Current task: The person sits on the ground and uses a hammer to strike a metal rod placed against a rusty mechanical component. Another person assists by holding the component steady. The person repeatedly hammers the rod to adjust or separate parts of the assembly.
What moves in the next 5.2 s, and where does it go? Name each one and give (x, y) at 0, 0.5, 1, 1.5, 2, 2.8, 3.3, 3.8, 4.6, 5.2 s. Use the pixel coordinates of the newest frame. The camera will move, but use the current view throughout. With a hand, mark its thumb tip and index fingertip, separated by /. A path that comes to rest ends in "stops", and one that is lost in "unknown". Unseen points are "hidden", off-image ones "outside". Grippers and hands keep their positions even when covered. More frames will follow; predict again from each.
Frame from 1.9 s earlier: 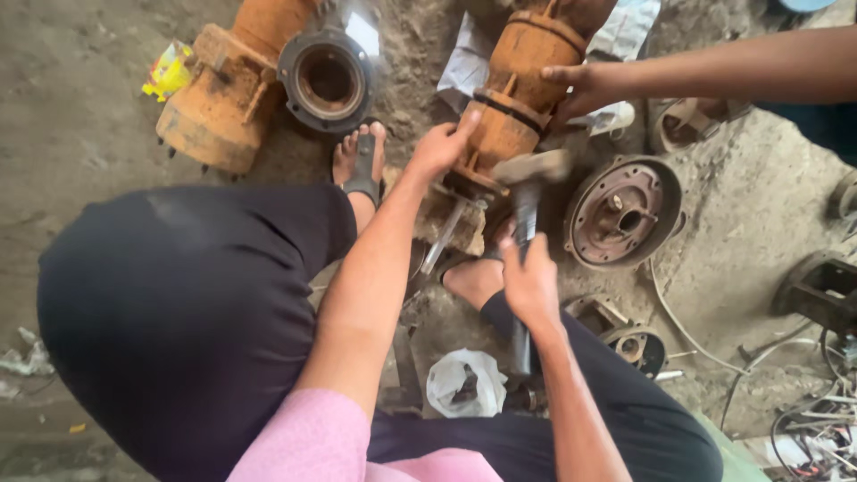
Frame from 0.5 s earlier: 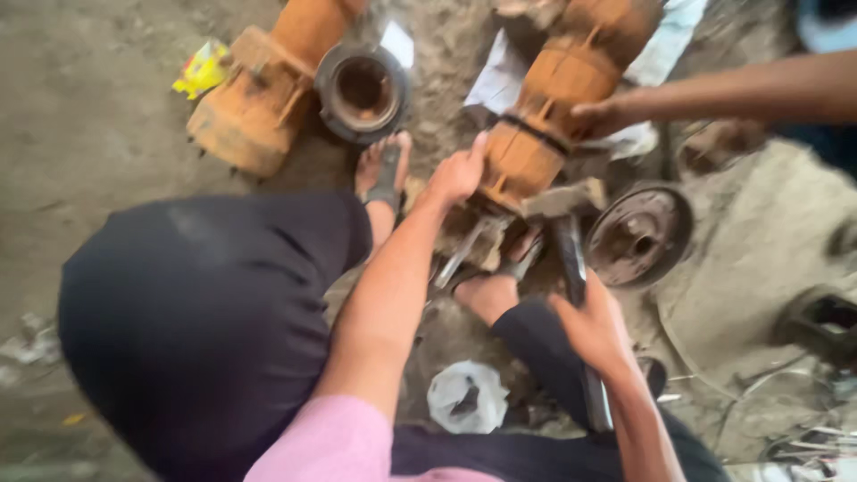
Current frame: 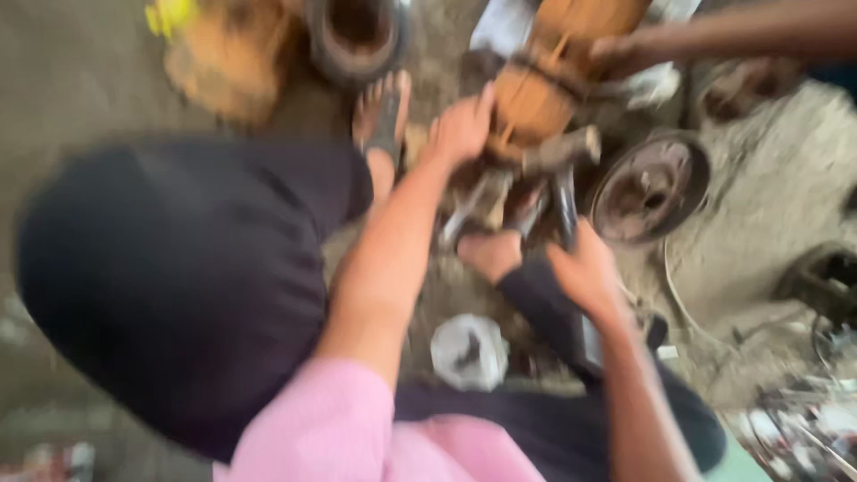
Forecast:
short sledgehammer with dark metal handle: (566, 214) (576, 200) (619, 210) (690, 219) (691, 205) (490, 256) (490, 254) (492, 252) (505, 241) (676, 208)
rusty orange pump assembly with steel shaft: (556, 60) (552, 63) (555, 65) (557, 67) (554, 65) (563, 45) (563, 44) (563, 47) (561, 41) (548, 42)
left hand: (489, 84)/(487, 101) (486, 96)/(484, 106) (484, 102)/(483, 115) (486, 104)/(482, 113) (485, 105)/(482, 113) (517, 118)/(492, 100) (521, 127)/(487, 108) (527, 125)/(492, 107) (525, 115)/(488, 79) (485, 54)/(477, 94)
right hand: (555, 243)/(567, 225) (575, 220)/(595, 205) (608, 217)/(641, 214) (645, 217)/(645, 234) (626, 225)/(653, 227) (473, 268)/(481, 273) (471, 265)/(480, 270) (474, 262)/(484, 273) (483, 247)/(489, 255) (637, 226)/(641, 233)

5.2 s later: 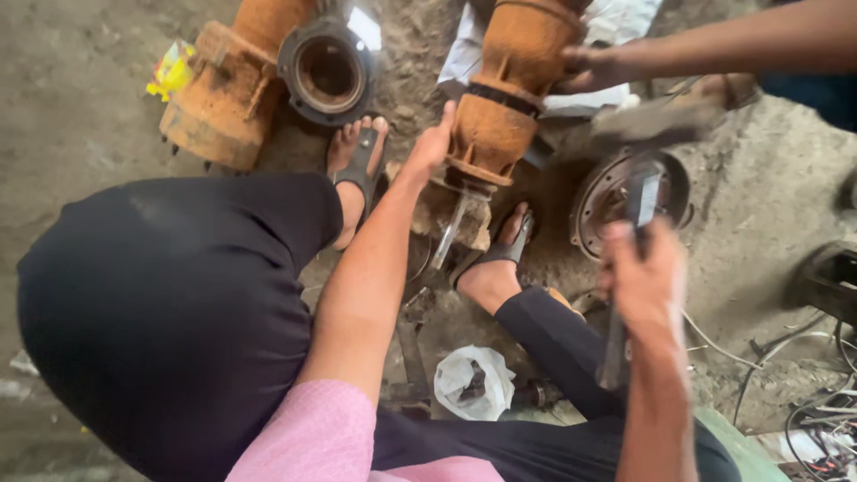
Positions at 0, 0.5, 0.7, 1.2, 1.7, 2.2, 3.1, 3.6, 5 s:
short sledgehammer with dark metal handle: (643, 208) (622, 206) (685, 174) (721, 159) (703, 155) (718, 170) (493, 278) (488, 287) (530, 254)
rusty orange pump assembly with steel shaft: (512, 78) (512, 82) (511, 84) (511, 87) (510, 90) (511, 93) stops
rough tan support block: (451, 214) (451, 214) (451, 214) (451, 214) (451, 214) (451, 214) (449, 212) (453, 224) (448, 235)
left hand: (454, 93)/(455, 131) (454, 110)/(457, 130) (453, 119)/(457, 138) (453, 125)/(457, 141) (452, 123)/(457, 135) (453, 132)/(457, 139) (405, 223)/(413, 172) (396, 222)/(415, 181) (394, 236)/(414, 192)
right hand: (608, 229)/(615, 236) (608, 230)/(606, 232) (614, 215)/(616, 212) (650, 206)/(649, 207) (660, 184)/(654, 198) (655, 209)/(659, 219) (492, 282)/(483, 295) (485, 288)/(479, 298) (518, 249)/(518, 258)

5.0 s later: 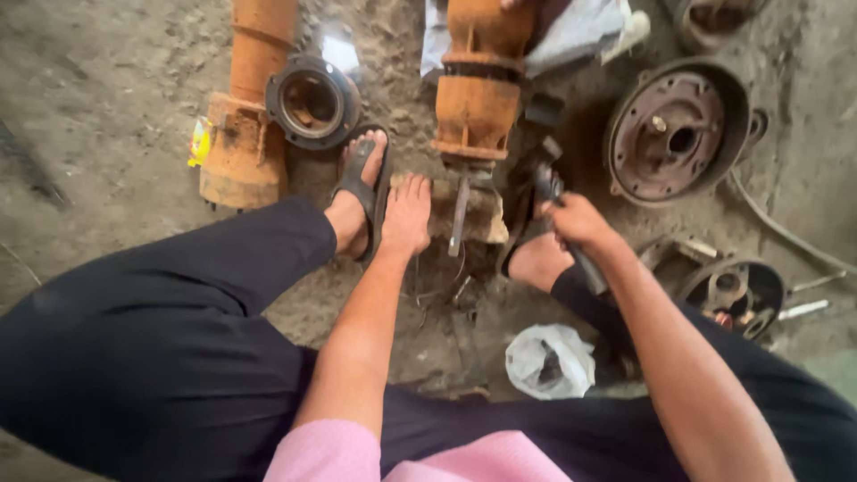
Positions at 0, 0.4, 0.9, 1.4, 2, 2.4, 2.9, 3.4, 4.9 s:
short sledgehammer with dark metal handle: (557, 208) (569, 189) (622, 138) (622, 78) (712, 50) (612, 140) (576, 148) (549, 158) (570, 189)
left hand: (418, 227)/(424, 181) (423, 227)/(424, 177) (431, 93)/(434, 110) (453, 119)/(463, 126) (454, 127)/(461, 136) (451, 125)/(460, 133) (446, 133)/(456, 140) (447, 133)/(456, 143) (450, 88)/(466, 117)
right hand: (542, 207)/(547, 215) (565, 198)/(565, 207) (607, 167)/(608, 158) (615, 126)/(621, 135) (683, 94)/(675, 116) (621, 169)/(633, 160) (587, 175)/(596, 168) (555, 175)/(565, 171) (572, 210)/(571, 225)

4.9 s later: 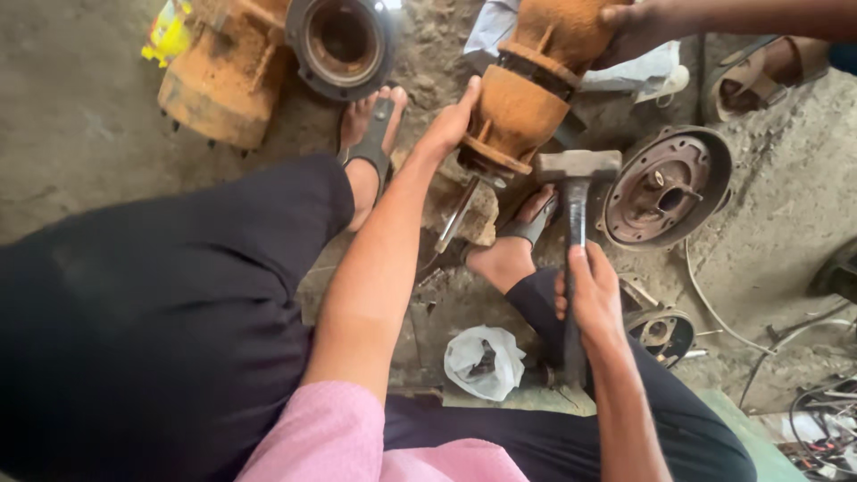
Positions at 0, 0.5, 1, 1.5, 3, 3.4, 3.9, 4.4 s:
short sledgehammer with dark metal handle: (576, 228) (562, 215) (580, 213) (561, 209) (787, 259) (613, 249) (546, 212) (797, 248)
left hand: (482, 78)/(481, 110) (538, 123)/(469, 110) (516, 102)/(493, 113) (518, 98)/(485, 126) (480, 77)/(469, 110) (467, 61)/(462, 87) (499, 71)/(484, 108) (481, 65)/(488, 102)
right hand: (572, 249)/(565, 261) (548, 232)/(566, 228) (569, 231)/(564, 237) (551, 228)/(552, 230) (795, 248)/(751, 244) (602, 263)/(589, 283) (546, 228)/(544, 250) (802, 232)/(747, 225)

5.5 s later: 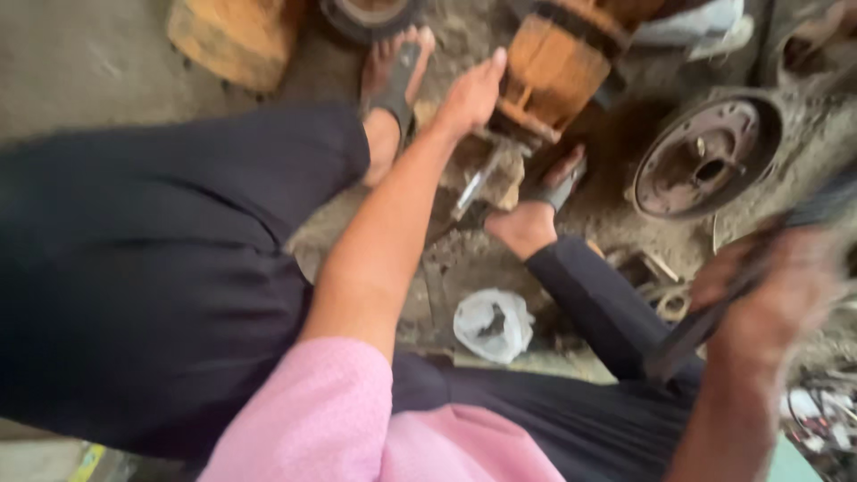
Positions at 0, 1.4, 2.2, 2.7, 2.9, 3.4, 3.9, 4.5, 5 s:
short sledgehammer with dark metal handle: (770, 254) (583, 199) (591, 219) (602, 249) (601, 251) (571, 236) (509, 245) (492, 230) (496, 240)
rusty orange pump assembly with steel shaft: (576, 27) (576, 41) (584, 20) (611, 42) stops
left hand: (506, 44)/(508, 49) (488, 60)/(488, 74) (500, 54)/(493, 60) (470, 108)/(437, 92) (463, 131)/(445, 120) (492, 143)/(463, 125) (493, 126)/(472, 120) (497, 136)/(460, 110) (507, 129)/(468, 90)
right hand: (796, 239)/(750, 246) (574, 210)/(577, 221) (598, 230)/(570, 245) (619, 233)/(610, 247) (621, 228)/(609, 245) (602, 206)/(591, 219) (497, 204)/(495, 225) (470, 212)/(477, 234) (483, 215)/(482, 235)

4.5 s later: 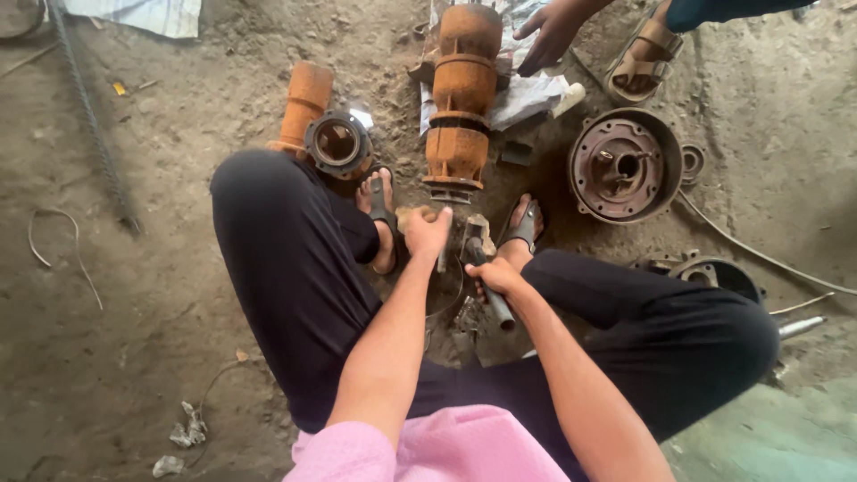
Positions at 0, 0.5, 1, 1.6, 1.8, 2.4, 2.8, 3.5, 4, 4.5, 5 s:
short sledgehammer with dark metal handle: (483, 270) (494, 280) (494, 274) (528, 236) (491, 251) (498, 245) (526, 241) (512, 247) stops
left hand: (451, 202)/(426, 202) (463, 201)/(431, 194) (459, 205)/(431, 198) (446, 194)/(436, 202) (436, 188)/(426, 206) (436, 187)/(421, 203) (442, 185)/(428, 200) (429, 202)/(417, 202) (434, 182)/(419, 190) (428, 180)/(428, 196) (431, 187)/(411, 198)
right hand: (460, 263)/(474, 278) (474, 264)/(481, 281) (468, 252)/(475, 264) (516, 217)/(519, 230) (468, 239)/(485, 247) (484, 240)/(494, 247) (512, 230)/(519, 240) (488, 243)/(494, 246) stops

